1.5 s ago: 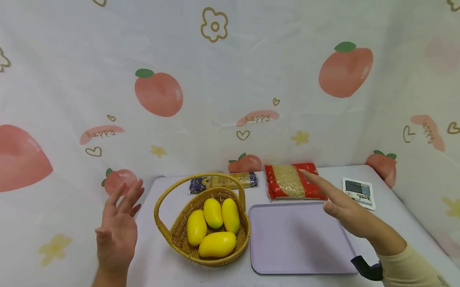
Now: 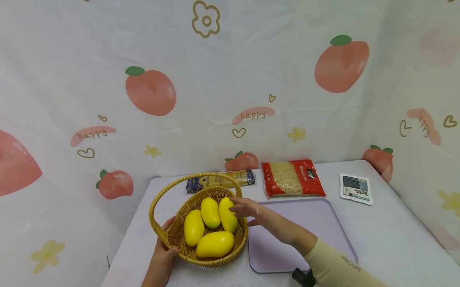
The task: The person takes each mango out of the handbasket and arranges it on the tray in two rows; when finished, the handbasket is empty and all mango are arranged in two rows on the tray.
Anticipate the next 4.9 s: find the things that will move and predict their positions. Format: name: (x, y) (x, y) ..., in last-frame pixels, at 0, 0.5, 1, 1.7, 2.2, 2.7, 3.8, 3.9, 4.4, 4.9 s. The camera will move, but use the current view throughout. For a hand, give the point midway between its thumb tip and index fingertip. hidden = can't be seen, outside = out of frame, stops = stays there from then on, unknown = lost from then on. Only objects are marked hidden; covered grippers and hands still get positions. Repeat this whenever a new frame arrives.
yellow mango: (215, 245) (215, 245) (215, 245) (209, 249) (207, 240) (216, 233) (258, 219) (262, 217) (273, 212) (276, 212)
right hand: (239, 203) (219, 204) (202, 225) (203, 251) (202, 241) (212, 231) (256, 217) (259, 214) (271, 209) (274, 209)

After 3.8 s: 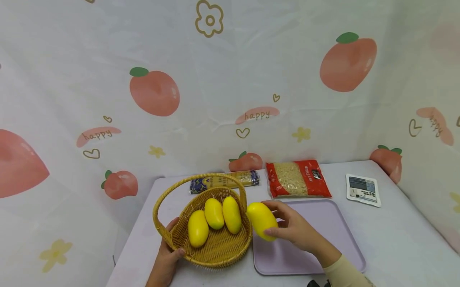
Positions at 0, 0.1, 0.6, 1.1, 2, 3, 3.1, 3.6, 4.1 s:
yellow mango: (262, 221) (266, 219) (278, 214) stops
right hand: (260, 218) (264, 216) (275, 210) (278, 210) (279, 210) (279, 210) (279, 209) (278, 194) (275, 191)

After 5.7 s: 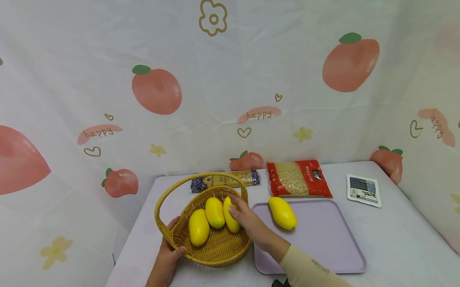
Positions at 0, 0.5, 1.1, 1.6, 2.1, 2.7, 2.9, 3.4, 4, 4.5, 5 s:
yellow mango: (231, 214) (225, 216) (218, 219) (216, 223) (214, 220) (219, 217) (225, 217) (250, 215) (284, 212) (307, 209) (312, 208)
right hand: (228, 202) (220, 207) (215, 215) (213, 221) (208, 217) (213, 212) (218, 211) (245, 211) (281, 206) (305, 204) (309, 205)

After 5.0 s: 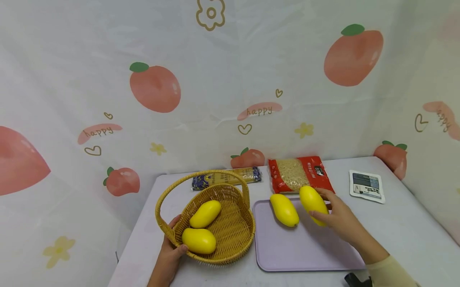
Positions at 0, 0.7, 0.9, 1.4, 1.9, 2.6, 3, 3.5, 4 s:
right hand: (311, 202) (309, 206) (309, 206) (310, 204) (314, 200) (310, 184) (305, 184) (284, 196) (264, 202)

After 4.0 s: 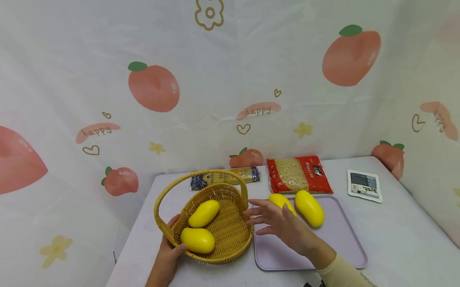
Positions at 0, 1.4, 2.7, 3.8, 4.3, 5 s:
yellow mango: (198, 240) (198, 240) (199, 243) (200, 233) (207, 231) (232, 236)
right hand: (262, 201) (200, 217) (191, 236) (195, 234) (202, 231) (228, 235)

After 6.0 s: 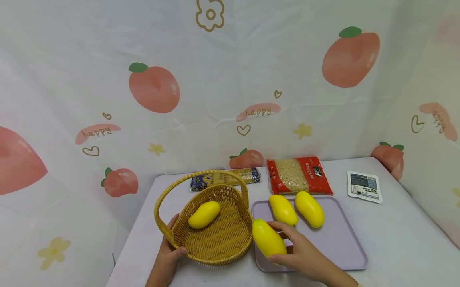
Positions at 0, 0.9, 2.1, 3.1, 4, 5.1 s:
yellow mango: (270, 242) (287, 244) (288, 247) (288, 247) (290, 256) (290, 256)
right hand: (265, 239) (282, 244) (287, 250) (291, 241) (300, 204) (247, 204)

